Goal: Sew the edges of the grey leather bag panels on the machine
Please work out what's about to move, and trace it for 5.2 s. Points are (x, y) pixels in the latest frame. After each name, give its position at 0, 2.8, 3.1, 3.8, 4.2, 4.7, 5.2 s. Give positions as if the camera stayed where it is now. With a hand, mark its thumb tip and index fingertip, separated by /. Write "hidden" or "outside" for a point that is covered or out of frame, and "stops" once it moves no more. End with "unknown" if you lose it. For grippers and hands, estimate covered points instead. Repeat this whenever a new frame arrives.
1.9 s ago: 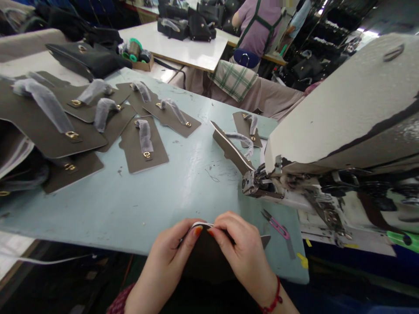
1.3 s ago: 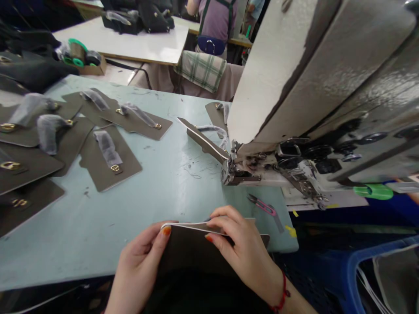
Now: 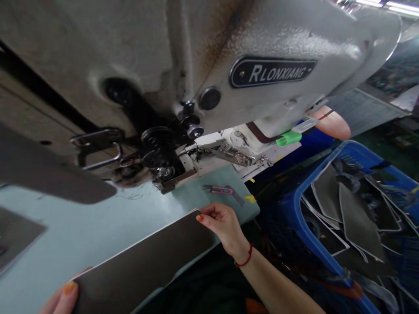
grey leather panel with wrapped handle: (144, 264) outside outside (123, 251) (101, 184) (111, 187) (126, 188)
right hand: (197, 217)/(200, 217) (154, 273)/(174, 259) (166, 259)/(158, 264) (142, 291)/(140, 284) (151, 211)/(157, 231) (151, 185)/(147, 207) (150, 187)/(147, 207)

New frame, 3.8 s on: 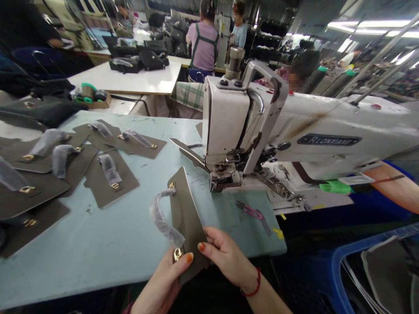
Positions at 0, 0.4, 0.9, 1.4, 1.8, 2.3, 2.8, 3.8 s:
grey leather panel with wrapped handle: (185, 218) (188, 171) (191, 175) (199, 179) (197, 178) (196, 177) (193, 174) hidden
left hand: (193, 248)/(197, 237) (202, 191)/(195, 187) (205, 175)/(198, 168) (209, 183)/(212, 184) (210, 185)/(210, 183) (210, 183)/(210, 182) (208, 180)/(207, 178) unknown
right hand: (197, 247)/(190, 246) (209, 200)/(206, 216) (213, 183)/(203, 197) (214, 184)/(204, 196) (213, 186)/(208, 198) (213, 183)/(206, 197) (211, 189)/(204, 199) (220, 196)/(215, 205)

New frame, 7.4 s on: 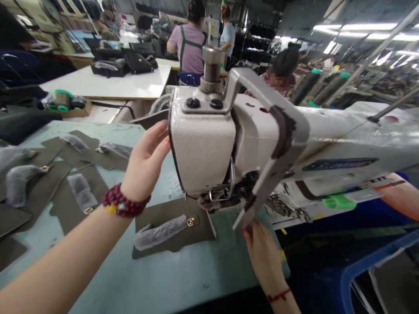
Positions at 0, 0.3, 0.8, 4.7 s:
grey leather panel with wrapped handle: (174, 227) (174, 225) (126, 238) (158, 217)
pink thread snips: (247, 228) (252, 237) stops
left hand: (165, 158)/(167, 153) (177, 261)/(175, 233) (189, 227)/(193, 207) (196, 213)/(196, 229)
right hand: (248, 231)/(246, 226) (213, 225)/(206, 224) (204, 223)/(197, 237) (204, 211)/(200, 228)

